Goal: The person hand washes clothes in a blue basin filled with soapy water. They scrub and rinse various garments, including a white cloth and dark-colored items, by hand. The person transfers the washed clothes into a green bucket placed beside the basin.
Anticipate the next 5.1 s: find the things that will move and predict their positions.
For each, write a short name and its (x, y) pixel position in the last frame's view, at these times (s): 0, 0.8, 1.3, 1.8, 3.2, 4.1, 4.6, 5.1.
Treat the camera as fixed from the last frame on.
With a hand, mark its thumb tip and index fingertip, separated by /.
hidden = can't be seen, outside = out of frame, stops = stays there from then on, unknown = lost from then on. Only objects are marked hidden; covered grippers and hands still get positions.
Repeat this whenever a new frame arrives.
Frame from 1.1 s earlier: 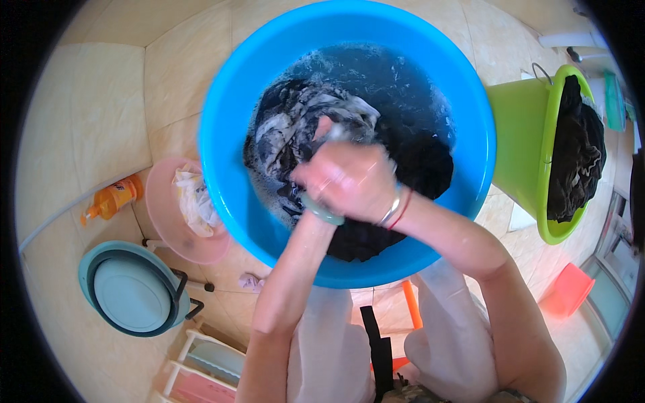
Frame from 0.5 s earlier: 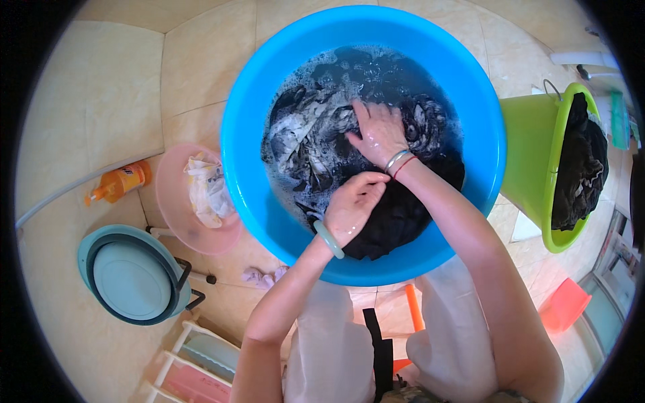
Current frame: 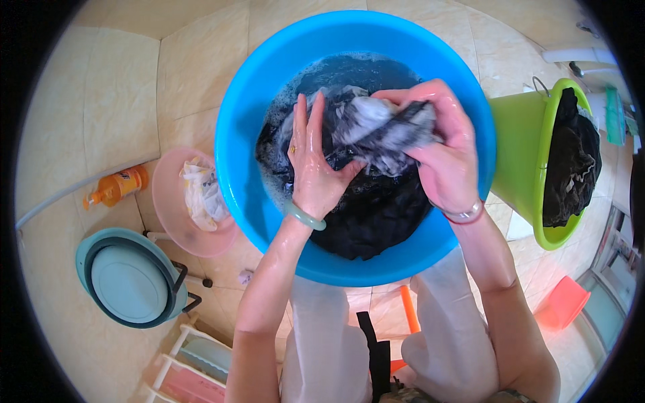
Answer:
black and gray patterned garment: (368, 131) (396, 196) (411, 165) (390, 155) (378, 177) (373, 196) (383, 180) (367, 175)
left hand: (350, 165)/(319, 101) (366, 169)/(384, 164) (382, 184)/(414, 171) (421, 210)/(374, 135) (372, 201)/(352, 140) (370, 221)/(361, 145) (309, 163)/(356, 158) (312, 155)/(315, 142)
right hand: (403, 143)/(401, 101) (506, 220)/(464, 177) (407, 139)/(383, 121) (390, 130)/(392, 105) (437, 113)/(380, 119) (414, 144)/(394, 140) (430, 171)/(425, 154) (423, 162)/(413, 148)

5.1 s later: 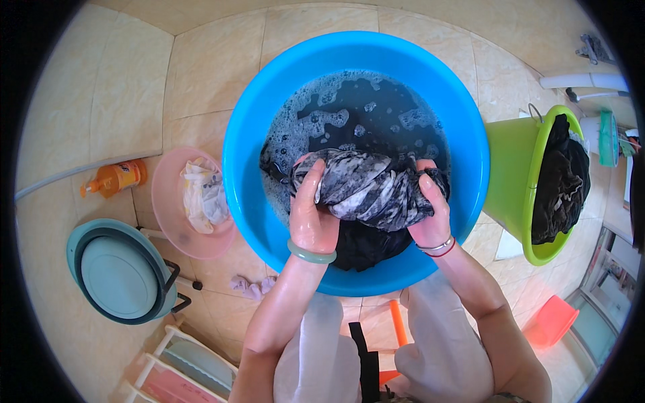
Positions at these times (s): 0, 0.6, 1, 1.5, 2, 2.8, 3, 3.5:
black and gray patterned garment: (369, 188) (355, 196) (403, 237) (380, 231) (373, 220) (379, 181) (501, 187) (572, 195)
left hand: (318, 166)/(321, 154) (343, 182)/(309, 160) (415, 252)/(434, 248) (416, 285)/(419, 284) (406, 273)/(403, 265) (314, 169)/(325, 151) (476, 197)/(432, 130) (561, 205)/(597, 189)
right hand: (422, 180)/(414, 166) (397, 170)/(383, 169) (388, 186)/(369, 182) (341, 190)/(351, 208) (343, 187)/(347, 198) (425, 163)/(408, 144) (568, 184)/(552, 148) (561, 234)/(578, 213)

